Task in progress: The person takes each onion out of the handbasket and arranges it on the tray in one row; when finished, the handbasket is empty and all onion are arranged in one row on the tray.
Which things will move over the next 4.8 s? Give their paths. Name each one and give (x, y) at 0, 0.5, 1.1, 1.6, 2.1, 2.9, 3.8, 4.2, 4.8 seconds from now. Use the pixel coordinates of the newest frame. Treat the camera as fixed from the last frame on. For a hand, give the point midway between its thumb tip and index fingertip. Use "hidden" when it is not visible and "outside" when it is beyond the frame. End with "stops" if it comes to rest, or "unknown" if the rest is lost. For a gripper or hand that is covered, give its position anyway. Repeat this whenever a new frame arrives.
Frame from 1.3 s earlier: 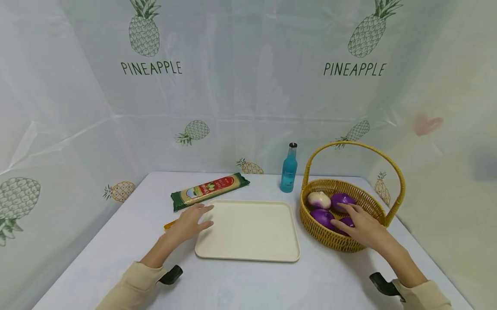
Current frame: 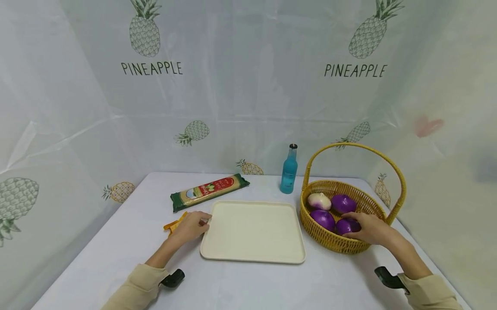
purple onion: (347, 227) (347, 220) (320, 200) (289, 198) (256, 204) (222, 205) stops
right hand: (348, 231) (345, 220) (320, 202) (286, 199) (252, 206) (217, 206) (221, 202) (258, 203) (314, 213)

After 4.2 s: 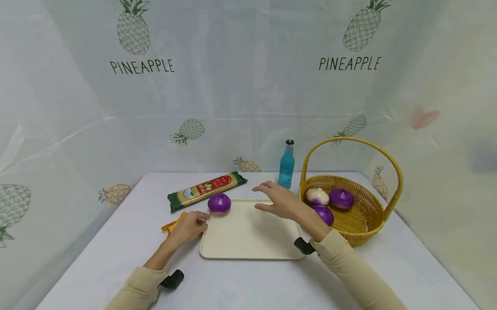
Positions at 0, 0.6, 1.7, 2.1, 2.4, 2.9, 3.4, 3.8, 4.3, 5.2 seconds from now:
purple onion: (322, 215) (322, 215) (320, 214) (321, 214) (321, 208) (311, 193) (285, 194) (255, 199) (245, 203) (241, 204)
right hand: (256, 201) (312, 209) (324, 216) (323, 216) (323, 210) (312, 195) (283, 196) (253, 201) (243, 205) (240, 203)

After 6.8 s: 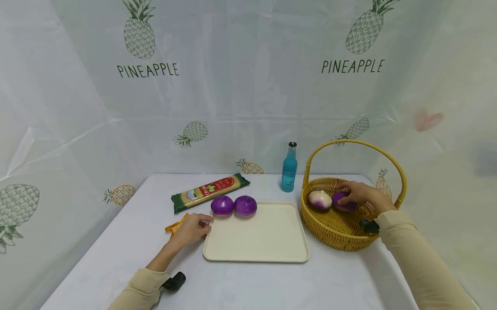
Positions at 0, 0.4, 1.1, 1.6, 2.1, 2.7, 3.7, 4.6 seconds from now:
purple onion: (344, 201) (344, 201) (345, 193) (326, 190) (299, 192) (275, 202) (268, 205) (268, 206)
right hand: (342, 198) (344, 200) (345, 193) (325, 191) (298, 194) (273, 204) (264, 207) (287, 194)

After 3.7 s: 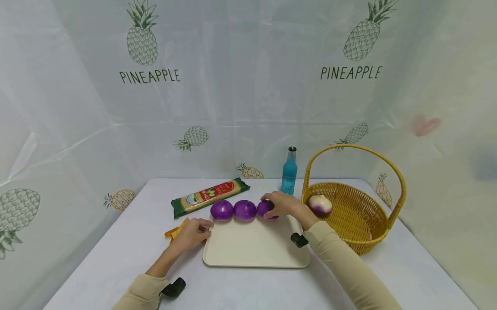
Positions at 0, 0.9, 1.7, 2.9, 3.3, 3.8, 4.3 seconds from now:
white onion with purple patch: (320, 205) (320, 205) (320, 205) (319, 203) (321, 197) (316, 194) (297, 196)
right hand: (264, 211) (287, 198) (322, 194) (322, 203) (324, 198) (319, 193) (300, 197)

